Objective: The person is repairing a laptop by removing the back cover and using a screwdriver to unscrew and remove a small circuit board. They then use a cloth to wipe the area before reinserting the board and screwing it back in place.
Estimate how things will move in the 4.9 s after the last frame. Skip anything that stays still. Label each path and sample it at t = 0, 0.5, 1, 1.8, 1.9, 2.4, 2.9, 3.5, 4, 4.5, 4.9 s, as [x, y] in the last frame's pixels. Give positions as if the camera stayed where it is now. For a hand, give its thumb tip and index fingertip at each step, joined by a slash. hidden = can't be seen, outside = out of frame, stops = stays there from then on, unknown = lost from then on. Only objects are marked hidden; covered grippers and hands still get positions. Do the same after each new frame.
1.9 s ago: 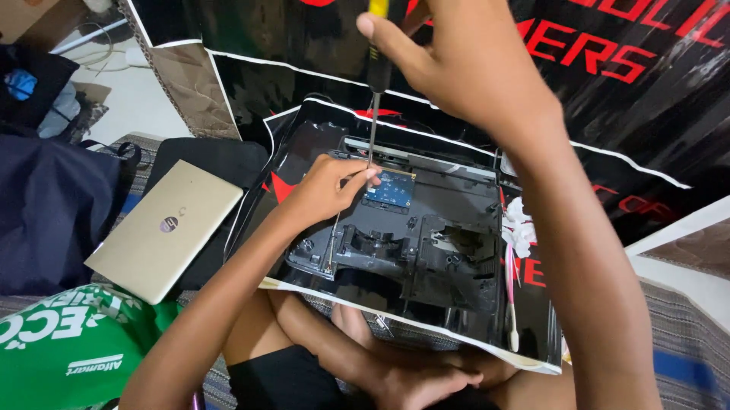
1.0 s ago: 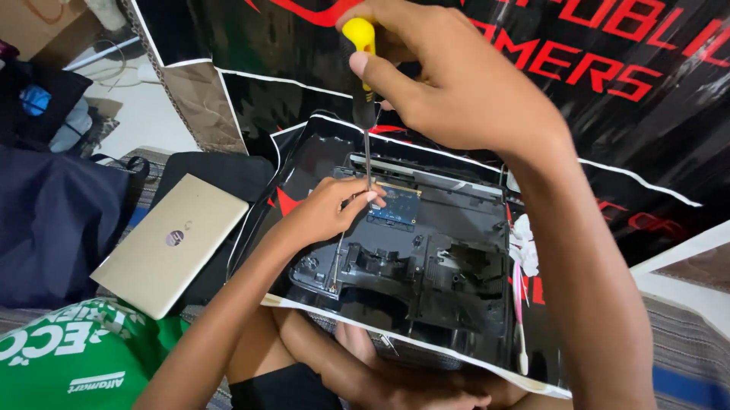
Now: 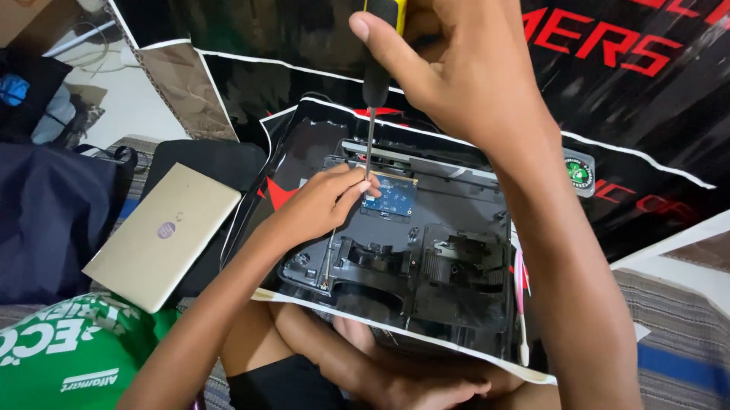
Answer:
yellow and black screwdriver: [375, 87] [389, 93] [633, 254] [545, 202] [529, 201] [531, 198] [554, 198] [522, 209] [581, 184] [470, 176] [476, 186]
left hand: [363, 185]/[374, 195] [368, 186]/[387, 184] [382, 223]/[394, 198] [308, 232]/[316, 216] [307, 233]/[316, 217] [304, 233]/[313, 216] [299, 230]/[308, 210] [378, 196]/[384, 177] [407, 174]/[415, 159] [425, 190]/[431, 188] [427, 194]/[433, 194]
right hand: [357, 21]/[406, 46] [373, 56]/[393, 24] [586, 249]/[609, 237] [528, 206]/[534, 208] [518, 208]/[528, 206] [518, 207]/[533, 206] [534, 200]/[538, 207] [524, 216]/[515, 203] [547, 171]/[551, 181] [430, 190]/[428, 191] [432, 195]/[432, 201]

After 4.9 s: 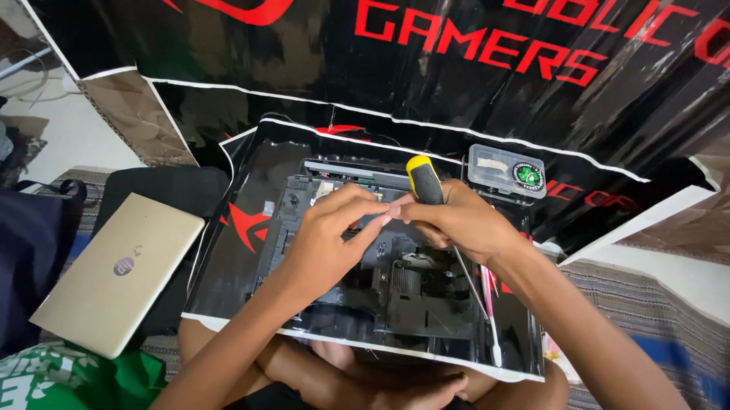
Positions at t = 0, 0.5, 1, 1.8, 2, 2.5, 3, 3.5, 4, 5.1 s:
yellow and black screwdriver: [433, 200] [596, 258] [641, 349] [640, 361] [649, 363] [685, 363] [633, 246] [494, 172] [487, 169] [411, 125]
left hand: [386, 213]/[392, 213] [372, 228]/[381, 224] [372, 226]/[377, 226] [378, 225]/[379, 230] [378, 225]/[378, 230] [379, 231]/[384, 228] [377, 226]/[379, 228] [374, 225]/[378, 227] [375, 226]/[378, 227] [396, 194]/[399, 191]
right hand: [393, 213]/[393, 218] [575, 242]/[562, 230] [634, 330]/[621, 319] [639, 340]/[621, 332] [648, 344]/[628, 338] [686, 364]/[669, 337] [689, 228]/[664, 201] [497, 153]/[497, 150] [493, 146]/[493, 146] [376, 109]/[402, 96]

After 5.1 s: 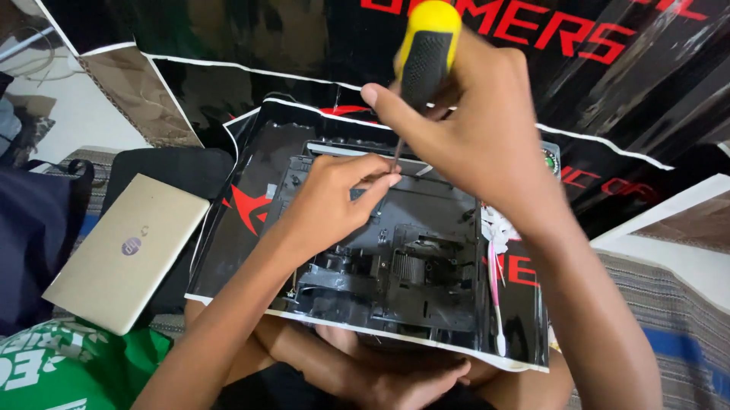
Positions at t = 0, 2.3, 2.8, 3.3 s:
yellow and black screwdriver: [413, 102] [421, 126] [418, 130] [426, 109]
left hand: [397, 178]/[401, 175] [404, 189]/[402, 157] [409, 173]/[411, 180] [367, 222]/[380, 185]
right hand: [375, 85]/[403, 69] [408, 55]/[477, 73] [436, 78]/[451, 66] [418, 49]/[463, 64]

